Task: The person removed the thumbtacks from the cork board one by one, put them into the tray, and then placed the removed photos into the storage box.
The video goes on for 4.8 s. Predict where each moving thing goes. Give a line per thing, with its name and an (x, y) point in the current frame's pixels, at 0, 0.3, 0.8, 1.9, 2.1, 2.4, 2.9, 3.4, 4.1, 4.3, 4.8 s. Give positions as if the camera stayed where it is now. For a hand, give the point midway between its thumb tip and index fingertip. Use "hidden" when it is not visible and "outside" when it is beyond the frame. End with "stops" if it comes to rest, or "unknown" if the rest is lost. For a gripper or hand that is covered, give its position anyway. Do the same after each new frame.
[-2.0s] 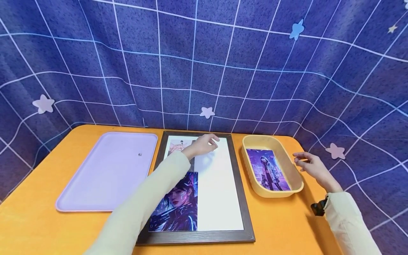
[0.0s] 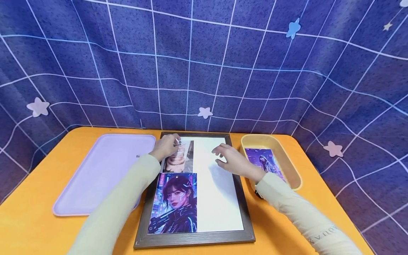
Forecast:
right hand: (210, 157) (202, 157) (190, 158) (182, 166) stops

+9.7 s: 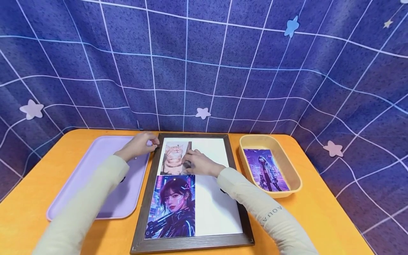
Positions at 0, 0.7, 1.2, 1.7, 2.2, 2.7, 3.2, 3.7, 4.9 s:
small metal thumbtack: (157, 145) (142, 150) (140, 152) (140, 153) (141, 155) hidden hidden hidden hidden
left hand: (153, 145) (138, 149) (136, 153) (135, 155) (137, 152) (148, 146) (159, 146) (165, 146) (167, 145)

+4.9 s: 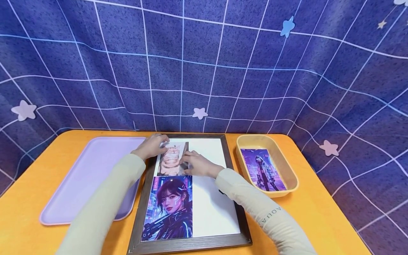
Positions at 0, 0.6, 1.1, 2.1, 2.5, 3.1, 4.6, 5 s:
left hand: (164, 146) (164, 146) (165, 144) (163, 142) (163, 140) (161, 139) (164, 136) (163, 136)
right hand: (177, 169) (177, 169) (177, 169) (177, 169) (178, 165) (189, 157) (252, 150) (267, 150)

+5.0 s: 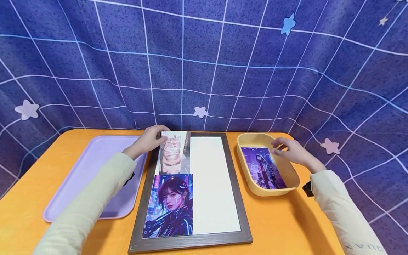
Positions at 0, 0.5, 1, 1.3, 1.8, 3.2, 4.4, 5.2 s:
ginger cat photo: (175, 152) (175, 151) (175, 150) (175, 149) (176, 146) (201, 144) (245, 150) (254, 153)
left hand: (164, 135) (163, 133) (164, 131) (164, 130) (164, 128) (189, 125) (232, 130) (240, 133)
right hand: (268, 148) (280, 151) (282, 155) stops

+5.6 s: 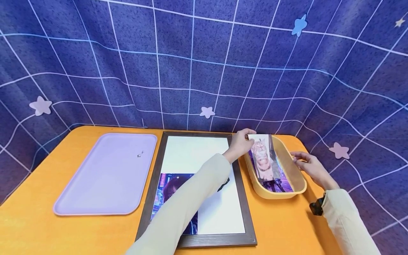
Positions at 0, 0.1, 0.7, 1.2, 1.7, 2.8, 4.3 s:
ginger cat photo: (263, 157) (265, 159) (266, 165) (267, 169) (266, 173) stops
left hand: (250, 137) (252, 138) (252, 146) (254, 150) (252, 149) (217, 151) (179, 167)
right hand: (289, 157) (289, 157) (288, 157) (288, 157) (288, 157) (288, 153) (227, 167)

